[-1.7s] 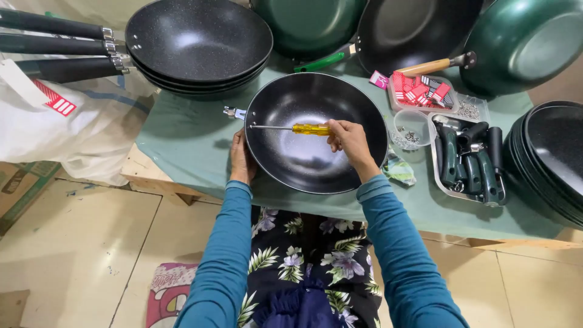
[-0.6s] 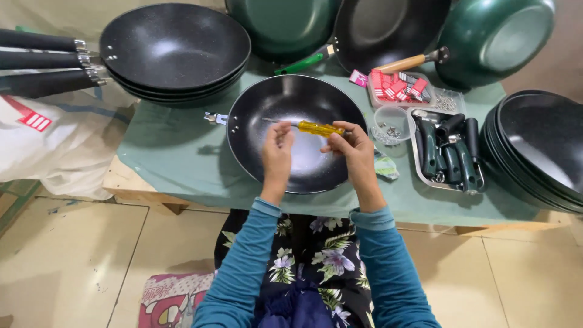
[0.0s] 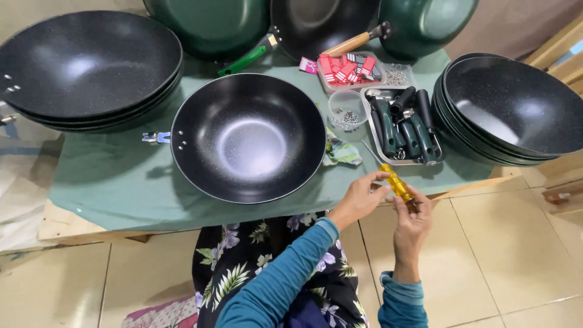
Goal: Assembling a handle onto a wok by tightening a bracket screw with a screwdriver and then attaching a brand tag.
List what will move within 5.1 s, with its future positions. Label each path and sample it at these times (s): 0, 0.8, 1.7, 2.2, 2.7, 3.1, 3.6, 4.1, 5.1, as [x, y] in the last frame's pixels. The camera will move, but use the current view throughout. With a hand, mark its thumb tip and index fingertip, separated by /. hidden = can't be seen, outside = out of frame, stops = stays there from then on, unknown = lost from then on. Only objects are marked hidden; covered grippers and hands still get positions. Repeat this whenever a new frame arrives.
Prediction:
black speckled wok with metal bracket: [249, 138] [248, 140] [258, 165] [245, 150] [234, 133] stops
yellow-handled screwdriver: [390, 176] [360, 153] [361, 148] stops
black cylindrical handle grip: [404, 100] [404, 100] [404, 100] [404, 100] [404, 100] [404, 100] [404, 100] [404, 100] [397, 125]
left hand: [389, 188]/[389, 173] [318, 180]/[320, 157] [193, 180]/[199, 194] [202, 197]/[167, 185] [194, 172]/[167, 161] [162, 177]/[166, 166] [325, 182]/[330, 167] [379, 143]/[384, 128] [357, 163]/[360, 151]
right hand: [397, 197]/[410, 185] [358, 169]/[361, 159] [336, 150]/[337, 136] [299, 193]/[316, 173] [291, 191]/[292, 178] [323, 161]/[327, 135] [331, 153]/[333, 135] [401, 119]/[398, 110] [425, 142]/[432, 130]

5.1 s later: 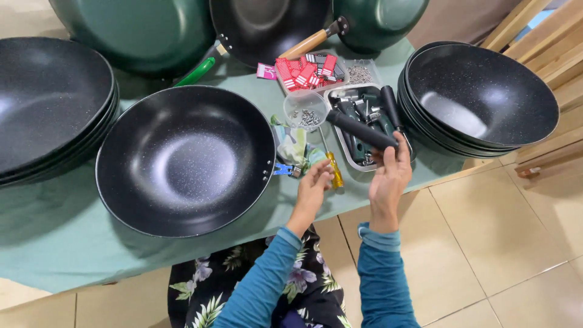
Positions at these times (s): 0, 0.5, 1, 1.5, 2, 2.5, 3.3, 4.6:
black cylindrical handle grip: [363, 131] [339, 178] [337, 182] [334, 182] [338, 184] [334, 183] [331, 174] [329, 169]
left hand: [327, 174]/[328, 161] [307, 192]/[302, 170] [288, 185]/[287, 175] [298, 172]/[294, 173] [290, 169]/[290, 176] stops
right hand: [392, 148]/[398, 134] [364, 187]/[359, 170] [366, 191]/[362, 177] [363, 193]/[359, 182] [361, 192]/[352, 181] [360, 187]/[356, 178] [362, 166]/[354, 169] [348, 176]/[353, 158]

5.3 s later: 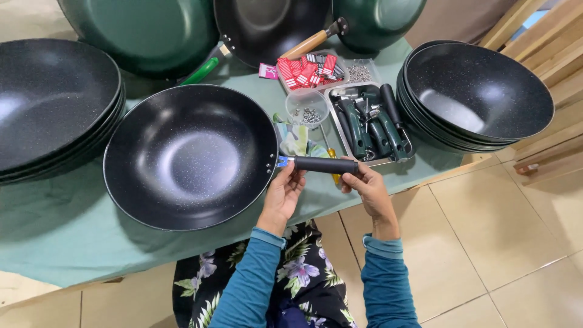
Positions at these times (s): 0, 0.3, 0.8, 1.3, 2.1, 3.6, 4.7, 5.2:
green end cap with ring bolt: hidden hidden hidden hidden [399, 157] [406, 172] [362, 163] [359, 166]
left hand: [293, 163]/[293, 168] [317, 177]/[317, 175] [363, 175]/[361, 162] [361, 172]/[357, 157] [355, 176]/[358, 166] [321, 163]/[330, 169] [320, 163]/[331, 169] [343, 162]/[347, 167]
right hand: [344, 175]/[343, 160] [355, 177]/[352, 158] [365, 147]/[371, 138] [363, 138]/[368, 135] [399, 157]/[402, 149] [412, 176]/[401, 156] [359, 173]/[359, 149] [362, 164]/[359, 156]

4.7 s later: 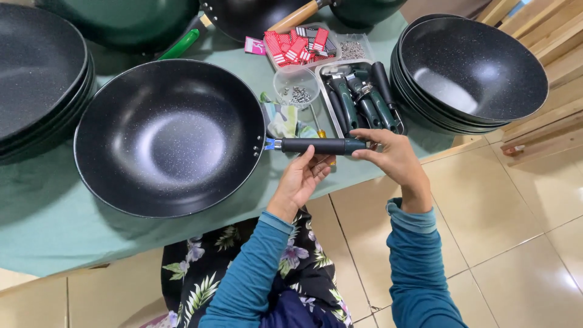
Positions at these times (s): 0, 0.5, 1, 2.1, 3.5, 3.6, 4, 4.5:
left hand: [312, 146]/[323, 152] [336, 144]/[339, 149] [334, 145]/[336, 148] [331, 143]/[337, 147] [281, 135]/[313, 136] [285, 135]/[313, 137] [339, 144]/[340, 142] [340, 143]/[341, 139]
right hand: [352, 156]/[353, 131] [355, 147]/[352, 138] [377, 160]/[377, 146] [355, 154]/[360, 134] [372, 145]/[365, 140] [372, 144]/[365, 139] [372, 144]/[366, 139] [372, 152]/[372, 140]

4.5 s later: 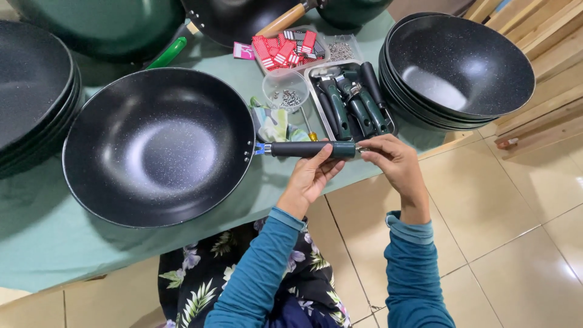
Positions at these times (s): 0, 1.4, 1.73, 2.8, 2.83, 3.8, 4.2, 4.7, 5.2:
right hand: [361, 154]/[361, 142] [360, 158]/[361, 145] [361, 140]/[359, 130] [360, 160]/[360, 146] [360, 160]/[360, 146] [360, 139]/[356, 135] [360, 150]/[359, 142] [357, 145]/[355, 129] [359, 153]/[359, 144]

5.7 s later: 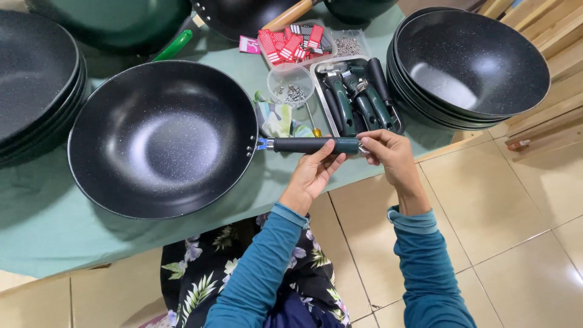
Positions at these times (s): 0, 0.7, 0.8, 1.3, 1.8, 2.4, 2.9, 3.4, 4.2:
left hand: [333, 141]/[334, 136] [333, 142]/[333, 136] [333, 141]/[334, 137] [333, 138]/[334, 138] [333, 140]/[333, 142] [334, 139]/[333, 139] [334, 139]/[332, 141] [334, 139]/[332, 141] [335, 138]/[350, 142]
right hand: [363, 140]/[360, 135] [361, 140]/[362, 136] [361, 140]/[361, 137] [363, 149]/[363, 140] [363, 138]/[360, 132] [361, 151]/[362, 136] [360, 142]/[363, 132] [361, 138]/[363, 138] [358, 105]/[356, 102]

